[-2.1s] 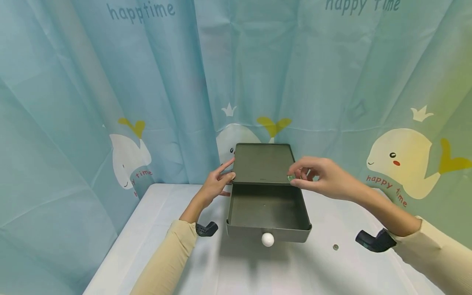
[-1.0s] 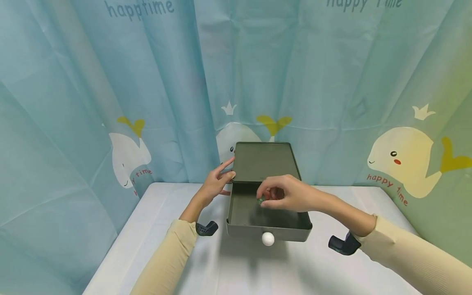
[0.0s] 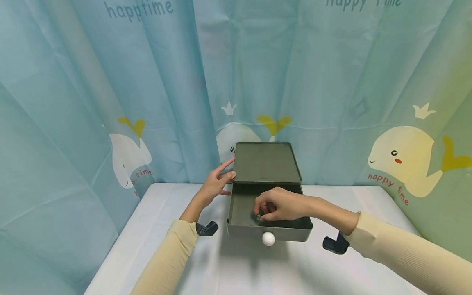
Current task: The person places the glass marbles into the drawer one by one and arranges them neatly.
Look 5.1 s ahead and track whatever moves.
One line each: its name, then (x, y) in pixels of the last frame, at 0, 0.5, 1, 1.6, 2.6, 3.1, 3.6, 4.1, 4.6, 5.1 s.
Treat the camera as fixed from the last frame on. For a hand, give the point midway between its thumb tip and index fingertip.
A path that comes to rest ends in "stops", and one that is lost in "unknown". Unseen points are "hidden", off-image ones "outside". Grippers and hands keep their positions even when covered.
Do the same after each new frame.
right hand: (259, 220) (259, 222) (259, 222) (259, 222) (262, 208) (277, 201) (296, 197) (319, 196) (325, 202) (327, 219)

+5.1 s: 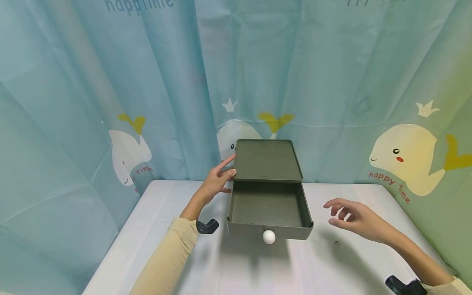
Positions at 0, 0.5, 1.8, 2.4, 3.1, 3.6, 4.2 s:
clear glass marble: (337, 243) (337, 243) (337, 243) (337, 242) (337, 242) (336, 242) (338, 214)
right hand: (328, 217) (331, 230) (336, 246) (336, 246) (337, 246) (337, 245) (338, 217)

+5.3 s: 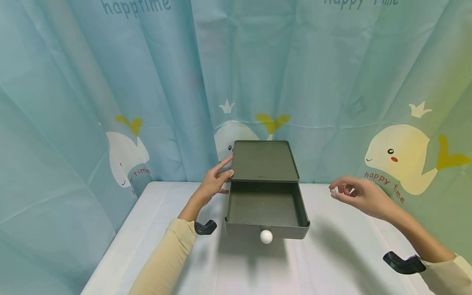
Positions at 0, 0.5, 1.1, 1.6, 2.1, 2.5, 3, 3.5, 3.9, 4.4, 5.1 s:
clear glass marble: (333, 192) (325, 185) (305, 181) (286, 184) (273, 200) (271, 210) (263, 212) (262, 215) stops
right hand: (333, 195) (326, 189) (306, 184) (286, 190) (272, 205) (271, 215) (263, 217) (261, 217) stops

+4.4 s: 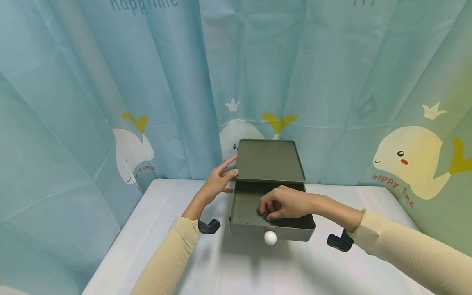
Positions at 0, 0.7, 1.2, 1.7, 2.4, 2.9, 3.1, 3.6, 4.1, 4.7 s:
right hand: (265, 219) (265, 219) (265, 219) (266, 211) (274, 201) (288, 204) (297, 206) (319, 209) (333, 217) (338, 233)

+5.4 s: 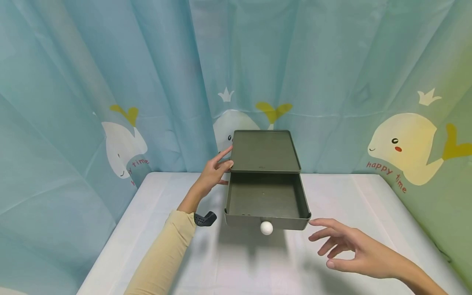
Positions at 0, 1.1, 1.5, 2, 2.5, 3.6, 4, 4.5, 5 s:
dark green drawer with white knob: (267, 201) (267, 201) (267, 201) (267, 202) (267, 201) (266, 193) (266, 188) (265, 183) (266, 180)
right hand: (322, 243) (276, 246) (267, 242) (264, 234) (263, 234) (262, 215) (262, 205) (261, 195) (261, 188)

